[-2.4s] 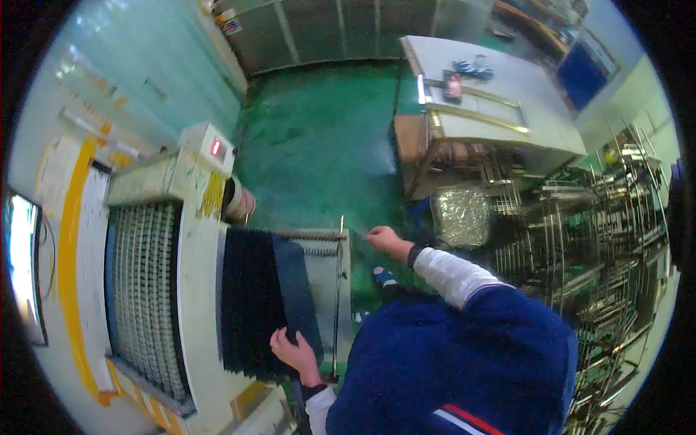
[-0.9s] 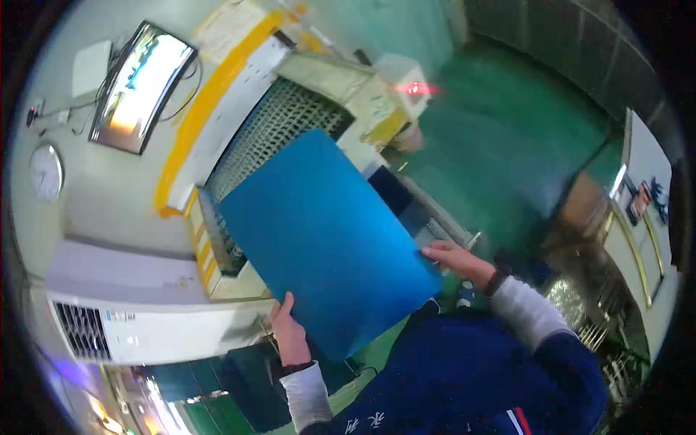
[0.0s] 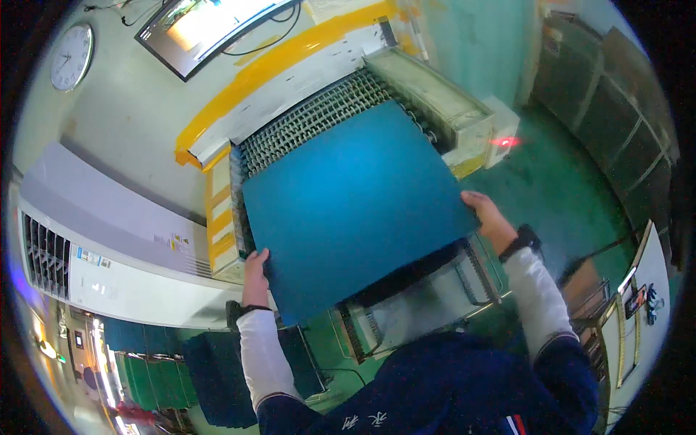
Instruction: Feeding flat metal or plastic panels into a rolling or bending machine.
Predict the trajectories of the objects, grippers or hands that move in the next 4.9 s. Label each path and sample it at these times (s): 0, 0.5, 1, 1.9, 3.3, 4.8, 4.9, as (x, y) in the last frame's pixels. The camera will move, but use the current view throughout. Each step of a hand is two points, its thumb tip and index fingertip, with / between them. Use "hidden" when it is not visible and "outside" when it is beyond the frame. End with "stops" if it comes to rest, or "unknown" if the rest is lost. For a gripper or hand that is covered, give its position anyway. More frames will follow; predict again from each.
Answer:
blue flat panel: (310, 231) (300, 196) (288, 185) hidden (276, 165) (275, 159) (275, 159)
blue flat panel: (399, 185) (389, 154) (382, 143) (375, 135) (360, 122) (356, 115) (357, 115)
left hand: (265, 251)/(266, 248) (318, 236)/(297, 217) (292, 226)/(274, 208) unknown
right hand: (465, 192)/(456, 195) (433, 187)/(432, 194) (431, 171)/(430, 176) (396, 171)/(399, 155) (369, 151)/(370, 134) (357, 151)/(357, 134) (357, 151)/(357, 134)

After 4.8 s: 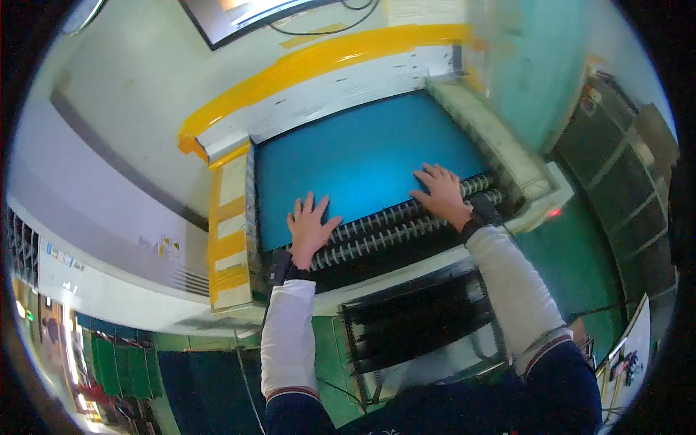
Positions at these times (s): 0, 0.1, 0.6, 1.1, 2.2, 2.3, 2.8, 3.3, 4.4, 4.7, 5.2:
blue flat panel: (312, 177) (312, 177) (317, 174) (351, 179) stops
blue flat panel: (413, 145) (415, 145) (418, 145) (433, 131) stops
blue flat panel: hidden hidden hidden hidden hidden hidden (488, 350) (542, 361) (460, 278) (453, 274) (433, 253)
left hand: (339, 220)/(325, 199) (338, 220)/(325, 199) (340, 218)/(328, 198) (395, 314)/(394, 297) (429, 372)/(432, 356) (431, 371)/(431, 358) (423, 348)/(417, 345) (427, 383)/(408, 357) (407, 285)/(411, 283) (405, 276)/(410, 274) (390, 258)/(398, 255)
right hand: (417, 193)/(420, 172) (416, 193)/(419, 172) (413, 193)/(418, 173) (448, 266)/(448, 256) (487, 380)/(481, 384) (487, 381)/(481, 384) (498, 382)/(492, 386) (496, 375)/(489, 381) (497, 382)/(492, 387) (491, 382)/(488, 386) (486, 385)/(482, 390)

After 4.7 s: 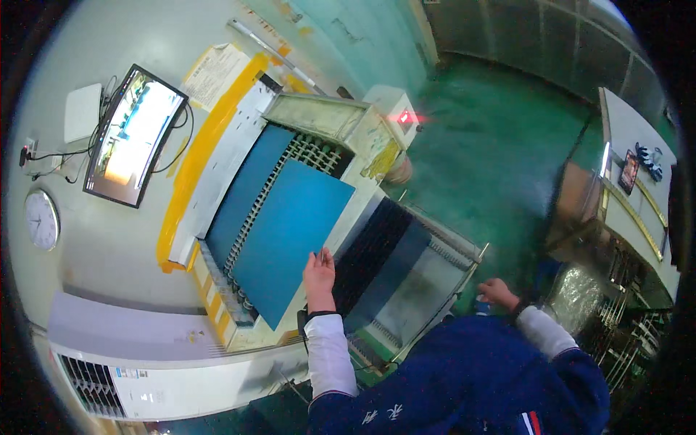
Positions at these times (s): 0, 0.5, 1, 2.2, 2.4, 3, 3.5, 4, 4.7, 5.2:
blue flat panel: (290, 237) (313, 233) (334, 231) (371, 204) stops
left hand: (310, 255)/(316, 251) (301, 250)/(306, 245) (299, 241)/(306, 235) (375, 302)/(366, 285) (380, 305)/(369, 287) (372, 301)/(366, 292) (368, 295)/(361, 290) stops
right hand: (481, 288)/(484, 293) (475, 293)/(479, 300) (475, 294)/(479, 304) (474, 296)/(478, 306) (474, 297)/(479, 306) (512, 281)/(513, 290) (508, 313)/(512, 318) (509, 305)/(510, 306) (517, 303)/(518, 311) (516, 308)/(516, 311)

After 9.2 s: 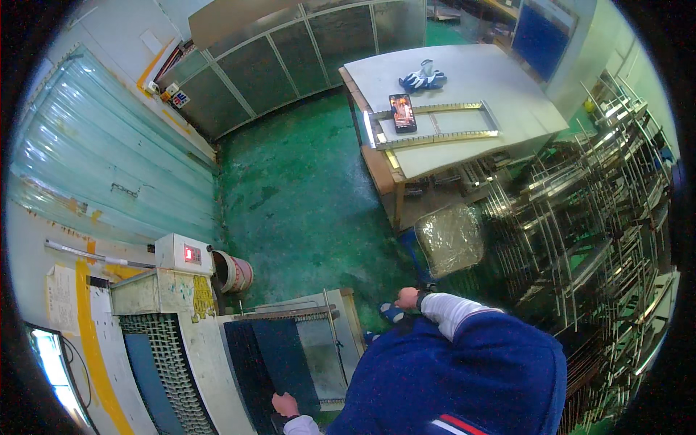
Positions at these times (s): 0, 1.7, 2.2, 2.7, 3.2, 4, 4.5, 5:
blue flat panel: (283, 365) (283, 365) (283, 365) (283, 365) (283, 365) (280, 365) (198, 398) (199, 413)
left hand: (286, 395)/(280, 395) (286, 394)/(280, 396) (287, 396)/(279, 396) (285, 394)/(279, 397) (285, 395)/(280, 395) (281, 400)/(271, 399) outside outside/(248, 434)
right hand: (396, 305)/(404, 303) (397, 309)/(403, 305) (395, 307)/(402, 304) (395, 308)/(402, 305) (396, 307)/(402, 306) (392, 306)/(398, 304) (379, 312)/(384, 309) (384, 306)/(388, 302)

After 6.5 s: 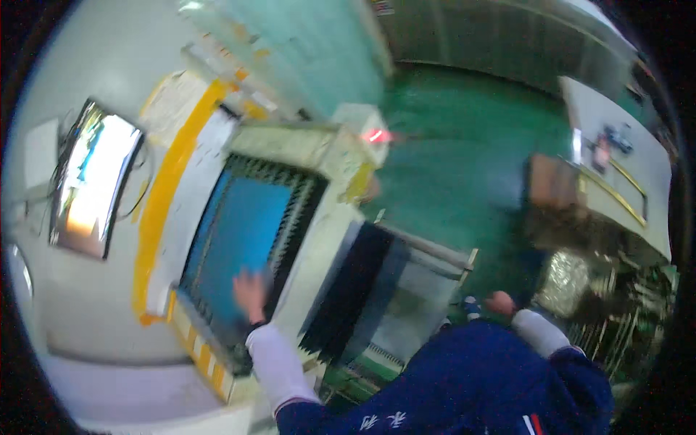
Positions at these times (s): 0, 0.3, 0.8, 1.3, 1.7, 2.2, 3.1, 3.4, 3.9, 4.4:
blue flat panel: (239, 248) (245, 245) (282, 241) stops
left hand: (257, 276)/(243, 270) (251, 279)/(239, 275) (304, 283)/(296, 278) (374, 324)/(361, 310) (379, 325)/(366, 313) (376, 322)/(360, 308) (356, 319)/(347, 316) stops
right hand: (485, 302)/(490, 303) (487, 304)/(492, 305) (486, 303)/(490, 306) (490, 303)/(494, 305) (494, 303)/(496, 304) (498, 304)/(501, 305) (509, 299)/(512, 302) (510, 299)/(512, 302) (504, 305)/(506, 307) (497, 303)/(501, 306)

